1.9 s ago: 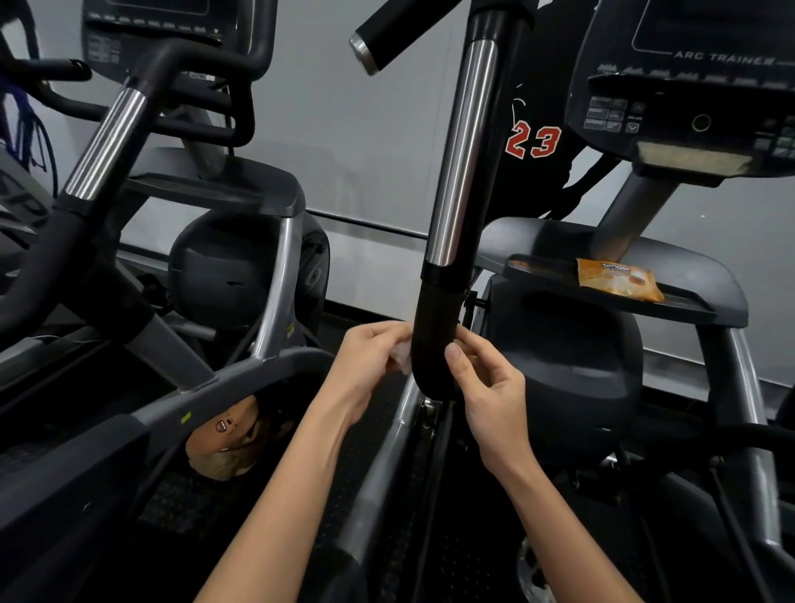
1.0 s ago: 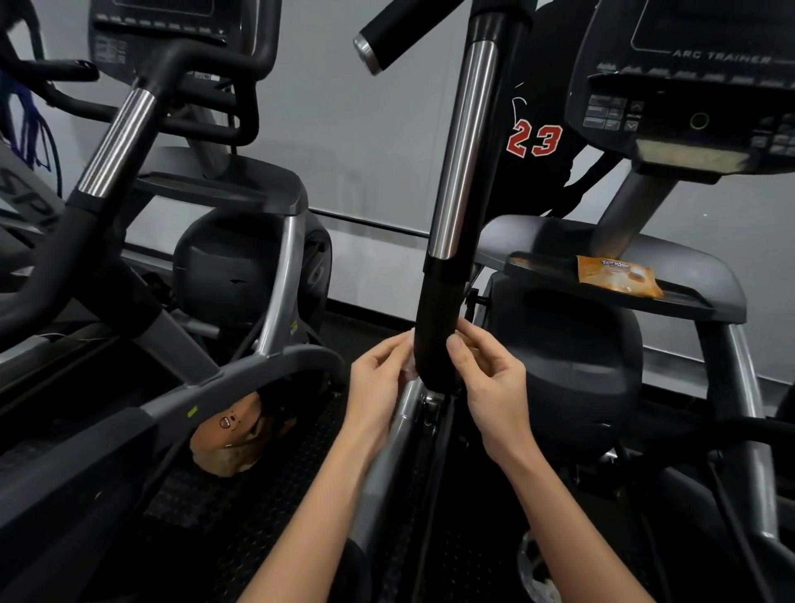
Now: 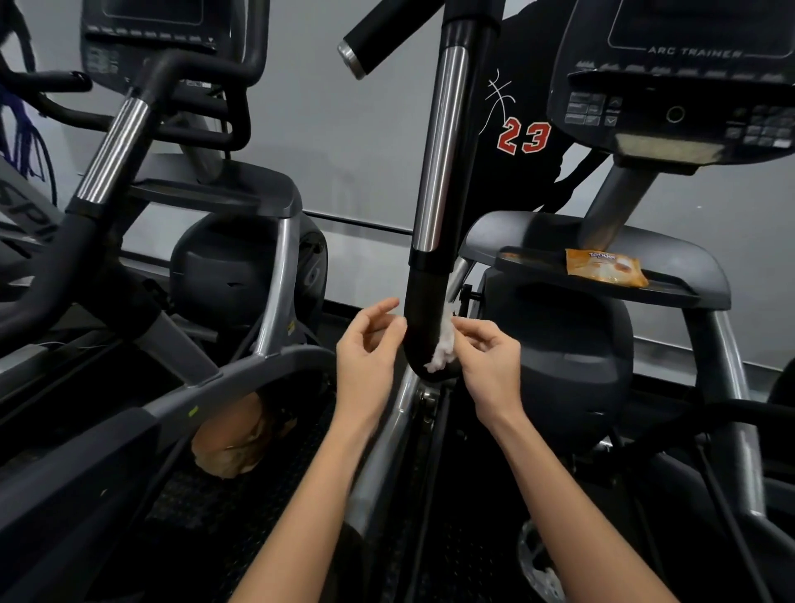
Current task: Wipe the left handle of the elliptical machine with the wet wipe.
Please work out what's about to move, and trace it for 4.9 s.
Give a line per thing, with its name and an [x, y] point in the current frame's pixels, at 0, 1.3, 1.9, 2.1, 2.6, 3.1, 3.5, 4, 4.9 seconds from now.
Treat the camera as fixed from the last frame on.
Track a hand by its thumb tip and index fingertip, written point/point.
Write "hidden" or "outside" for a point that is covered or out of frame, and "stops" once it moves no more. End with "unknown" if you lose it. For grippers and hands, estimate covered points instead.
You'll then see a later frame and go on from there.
white wet wipe: [443, 341] [442, 347] [447, 329] [430, 313] [434, 296] [436, 290] [430, 304] [445, 297] [419, 283]
left hand: [401, 320]/[405, 301] [405, 314]/[419, 299] [407, 314]/[418, 299] [406, 312]/[416, 298] [406, 314]/[417, 299] [407, 314]/[419, 300] [406, 313]/[418, 300] [403, 304]/[416, 287] [402, 287]/[416, 268]
right hand: [449, 328]/[445, 316] [445, 333]/[439, 309] [449, 339]/[441, 320] [435, 330]/[428, 312] [444, 315]/[436, 293] [452, 307]/[443, 285] [433, 320]/[434, 306] [444, 311]/[439, 303] [419, 296]/[414, 284]

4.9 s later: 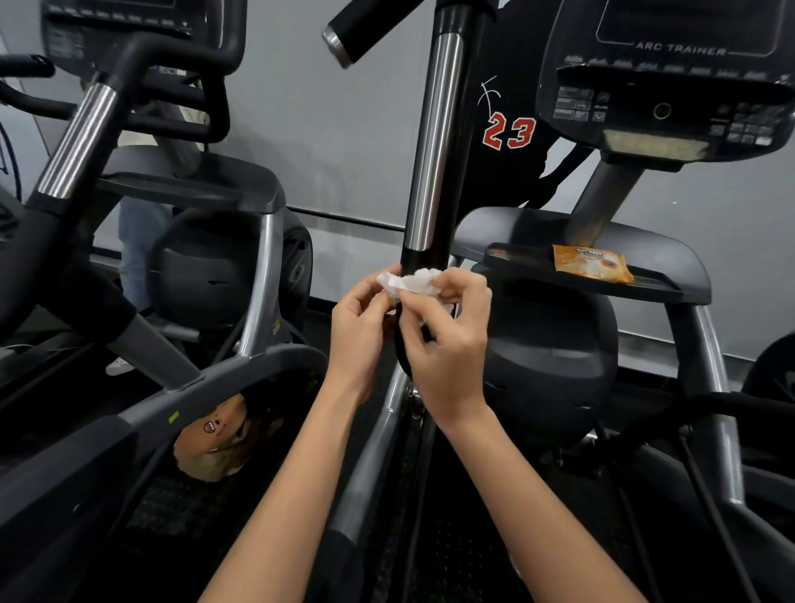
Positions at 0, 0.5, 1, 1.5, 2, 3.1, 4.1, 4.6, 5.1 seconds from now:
white wet wipe: [411, 283] [441, 320] [436, 341] [441, 327] [428, 225] [444, 230] [452, 255] [450, 239] [456, 244]
left hand: [393, 287]/[407, 267] [399, 283]/[409, 264] [396, 286]/[408, 267] [393, 279]/[404, 263] [402, 235]/[418, 229] stops
right hand: [411, 296]/[406, 284] [437, 321]/[428, 311] [431, 349]/[430, 341] [440, 326]/[434, 317] [432, 240]/[430, 226] [448, 233]/[457, 210] [452, 254]/[451, 235] [453, 235]/[452, 221] [457, 240]/[456, 218]

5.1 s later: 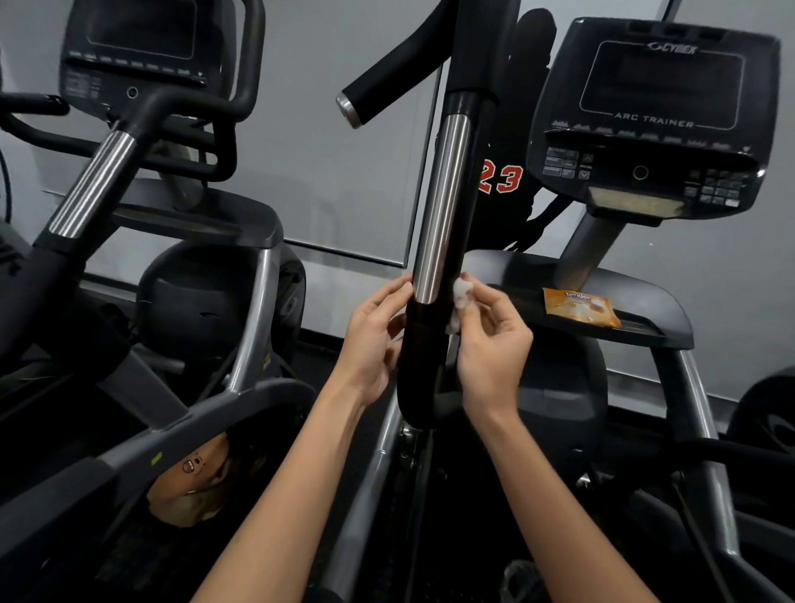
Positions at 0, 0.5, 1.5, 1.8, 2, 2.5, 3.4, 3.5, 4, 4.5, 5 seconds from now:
white wet wipe: [460, 297] [435, 286] [459, 295] [453, 271] [465, 282] [453, 290] [477, 225] [478, 226] [471, 221] [445, 246] [455, 260]
left hand: [410, 287]/[423, 278] [413, 261]/[425, 258] [415, 262]/[432, 258] [414, 263]/[432, 257] [415, 263]/[433, 256] [413, 262]/[431, 255] [417, 240]/[434, 228] [419, 241]/[435, 229] [420, 240]/[436, 228] [418, 260]/[431, 246] [417, 261]/[428, 245]
right hand: [461, 293]/[460, 273] [425, 292]/[428, 276] [458, 292]/[457, 278] [457, 273]/[460, 253] [462, 274]/[463, 261] [453, 287]/[457, 269] [480, 216]/[484, 205] [478, 218]/[478, 206] [474, 221]/[476, 198] [444, 254]/[456, 228] [460, 264]/[467, 243]

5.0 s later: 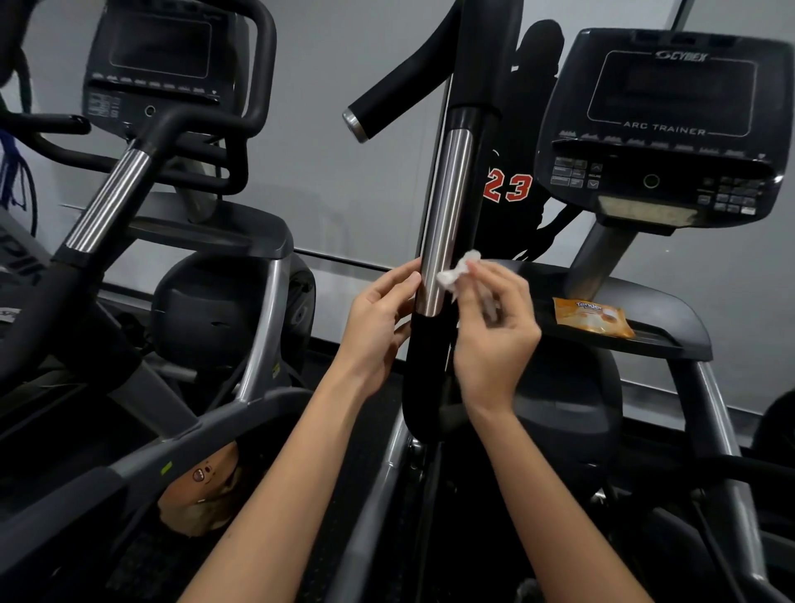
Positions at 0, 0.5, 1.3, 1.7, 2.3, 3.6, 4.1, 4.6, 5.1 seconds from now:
white wet wipe: [458, 274] [453, 291] [433, 286] [420, 275] [434, 263] [414, 305] [419, 293] [426, 273] [414, 301]
left hand: [421, 274]/[432, 258] [421, 276]/[430, 260] [408, 268]/[414, 251] [411, 269]/[406, 241] [435, 272]/[430, 240] [407, 305]/[412, 284] [410, 294]/[412, 273] [417, 275]/[420, 248] [412, 306]/[417, 285]
right hand: [463, 277]/[471, 256] [457, 290]/[467, 273] [473, 325]/[465, 281] [504, 309]/[496, 279] [452, 301]/[469, 256] stops

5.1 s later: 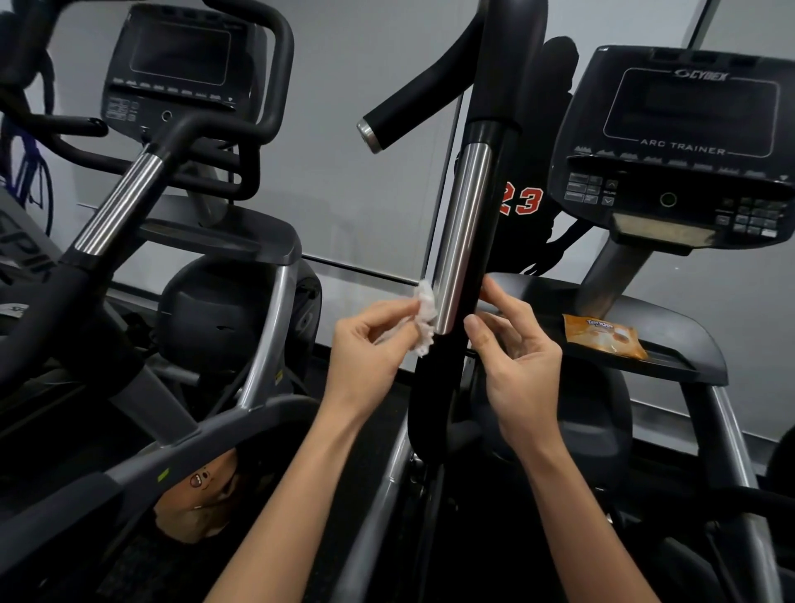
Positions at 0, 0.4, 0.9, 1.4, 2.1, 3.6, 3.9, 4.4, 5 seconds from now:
white wet wipe: [424, 317] [419, 312] [440, 262] [430, 260] hidden [429, 266] [420, 302] [481, 285] [485, 288]
left hand: [421, 322]/[428, 301] [425, 318]/[454, 307] [428, 266]/[435, 246] [424, 262]/[434, 241] [440, 301]/[467, 306] [423, 268]/[434, 246] [423, 298]/[433, 280] [477, 301]/[499, 268] [442, 251]/[453, 237]
right hand: [465, 322]/[484, 275] [466, 321]/[482, 274] [466, 321]/[481, 274] [469, 294]/[497, 242] [470, 294]/[498, 241] [470, 293]/[497, 244] [481, 295]/[493, 250] [505, 313]/[506, 273] [484, 277]/[484, 275]

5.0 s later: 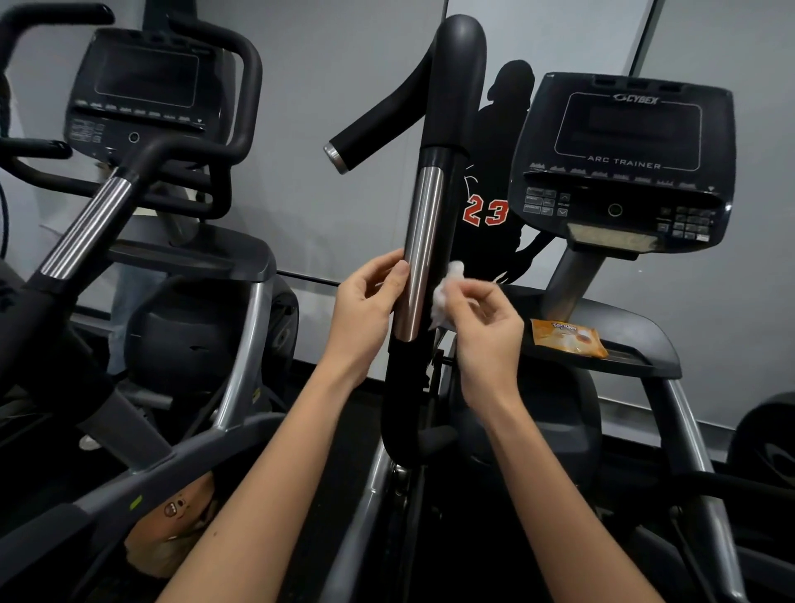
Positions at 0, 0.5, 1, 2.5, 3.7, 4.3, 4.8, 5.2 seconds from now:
white wet wipe: [446, 296] [456, 262] [438, 257] [446, 254] [467, 205] [450, 224] [438, 266] [447, 266]
left hand: [405, 263]/[415, 250] [404, 265]/[413, 249] [403, 266]/[413, 252] [414, 209]/[421, 200] stops
right hand: [445, 286]/[444, 284] [455, 258]/[445, 245] [429, 261]/[445, 230] [433, 256]/[440, 233] [468, 192]/[461, 183] [441, 227]/[447, 201] [419, 274]/[430, 241] [437, 267]/[442, 241]

